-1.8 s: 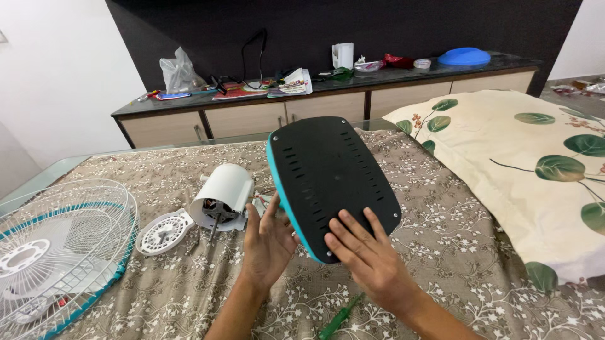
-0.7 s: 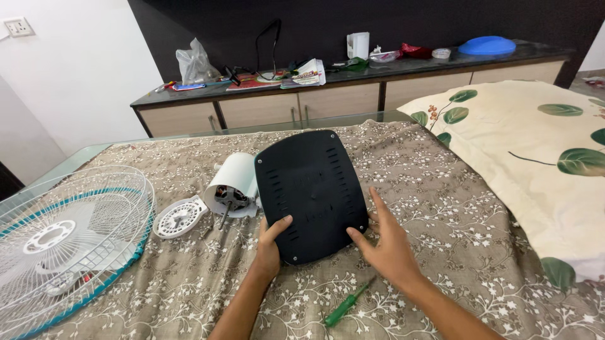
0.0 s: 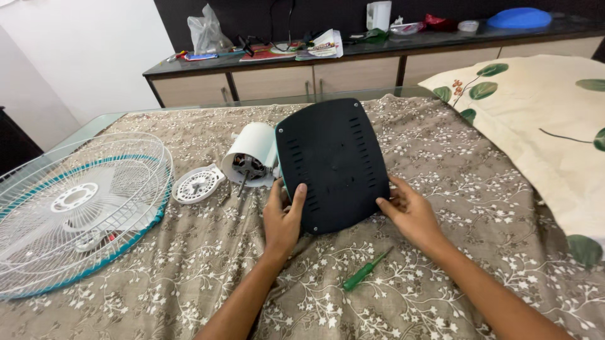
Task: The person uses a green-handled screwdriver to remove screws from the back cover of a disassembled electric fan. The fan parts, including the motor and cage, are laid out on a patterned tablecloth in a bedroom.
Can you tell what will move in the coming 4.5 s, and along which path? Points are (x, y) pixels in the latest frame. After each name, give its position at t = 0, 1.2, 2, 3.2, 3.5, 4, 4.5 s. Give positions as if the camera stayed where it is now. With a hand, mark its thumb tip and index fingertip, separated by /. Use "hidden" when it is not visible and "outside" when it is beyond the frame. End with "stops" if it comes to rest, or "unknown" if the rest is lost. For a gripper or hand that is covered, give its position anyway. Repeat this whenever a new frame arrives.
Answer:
green-handled screwdriver: (365, 271) (345, 278) (345, 248) (344, 249) (341, 248) (337, 252) (339, 247)
left hand: (302, 185)/(297, 178) (302, 189)/(307, 207) (308, 191)/(307, 211) (307, 190)/(306, 217) (307, 190)/(308, 213) stops
right hand: (379, 201)/(387, 174) (341, 295)/(339, 288) (344, 251)/(341, 247) (338, 253)/(338, 247) (331, 250)/(333, 243) (331, 262)/(333, 253) (332, 254)/(332, 248)

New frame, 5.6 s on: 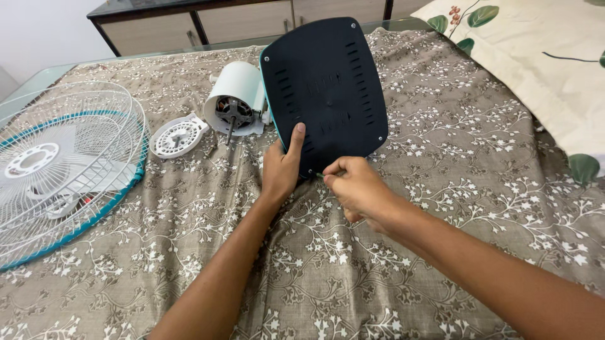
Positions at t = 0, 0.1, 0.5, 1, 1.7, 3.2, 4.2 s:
right hand: (327, 178)/(325, 178) (324, 176)/(322, 177) (327, 183)/(324, 174) (323, 188)/(322, 175) (326, 185)/(321, 177) (325, 183)/(325, 177) (325, 181)/(339, 170)

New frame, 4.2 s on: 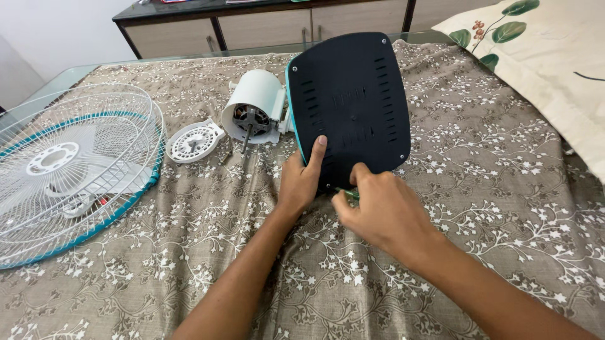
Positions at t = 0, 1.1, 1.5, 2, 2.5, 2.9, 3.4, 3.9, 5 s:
left hand: (321, 139)/(323, 161) (323, 140)/(322, 172) (322, 140)/(323, 170) (322, 140)/(323, 170) (323, 140)/(321, 174) (324, 140)/(325, 169) (322, 140)/(324, 171) (323, 140)/(321, 173) (323, 139)/(323, 168)
right hand: (345, 197)/(359, 186) (361, 221)/(342, 195) (350, 202)/(363, 207) (345, 205)/(353, 198) (345, 209)/(346, 196) (321, 210)/(342, 183) (350, 206)/(358, 201) (347, 208)/(354, 204) (352, 206)/(357, 198)

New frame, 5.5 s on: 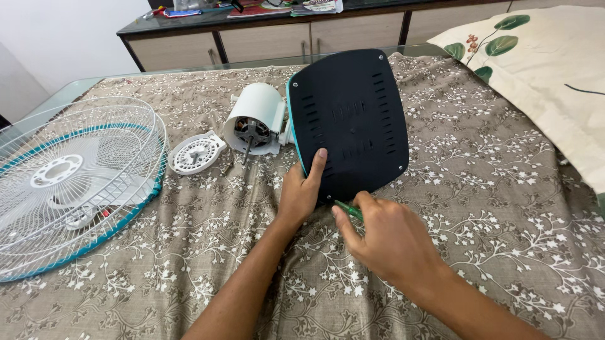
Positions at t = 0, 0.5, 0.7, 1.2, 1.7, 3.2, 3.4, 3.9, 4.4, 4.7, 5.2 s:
right hand: (343, 217)/(360, 214) (348, 215)/(361, 212) (345, 219)/(355, 213) (338, 216)/(353, 202) (343, 216)/(357, 211) (347, 218)/(344, 212) (345, 220)/(345, 202) (344, 212)/(362, 216) (347, 217)/(350, 212) (335, 217)/(351, 193) (347, 217)/(355, 210)

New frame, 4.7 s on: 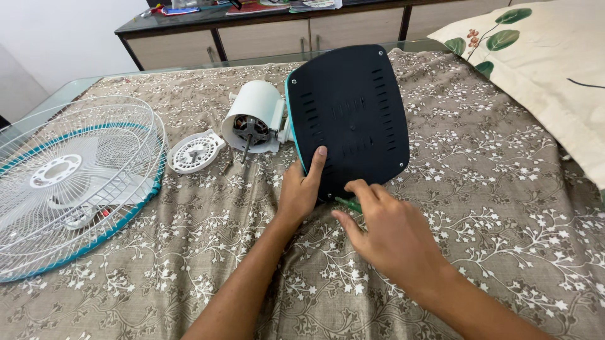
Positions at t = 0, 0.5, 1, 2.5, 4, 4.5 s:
green-handled screwdriver: (353, 205) (354, 210) (352, 205) (352, 210) (351, 206) (355, 222)
right hand: (335, 214)/(352, 189) (347, 214)/(355, 207) (339, 217)/(351, 193) (341, 225)/(349, 206) (348, 207)/(360, 213) (355, 227)/(340, 219)

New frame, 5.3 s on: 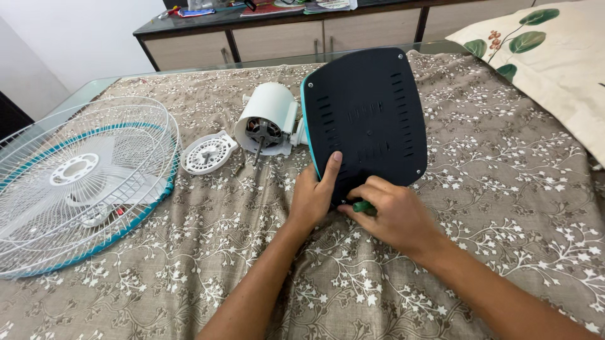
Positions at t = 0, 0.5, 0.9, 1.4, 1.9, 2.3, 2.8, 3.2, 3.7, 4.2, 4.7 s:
green-handled screwdriver: (364, 207) (364, 215) (363, 214) (364, 213) (364, 215) (366, 214) (363, 213) (381, 208) (478, 149) (526, 150) (539, 141)
small silver screw: (343, 200) (345, 200) (344, 201) (344, 203) (347, 201) (345, 202) (350, 203) (359, 198) hidden hidden hidden
left hand: (337, 155)/(335, 183) (337, 154)/(337, 174) (336, 154)/(336, 183) (337, 154)/(338, 176) (338, 154)/(336, 185) (338, 154)/(336, 183) (341, 154)/(336, 177) (339, 153)/(338, 178) (340, 153)/(339, 171) (338, 154)/(336, 163) (337, 154)/(334, 160)
right hand: (345, 214)/(352, 199) (346, 216)/(351, 199) (349, 214)/(348, 202) (346, 210)/(348, 201) (351, 212)/(347, 197) (347, 211)/(351, 203) (349, 216)/(354, 202) (361, 205)/(367, 199) (462, 150)/(465, 146) (507, 154)/(518, 148) (518, 125)/(507, 120)

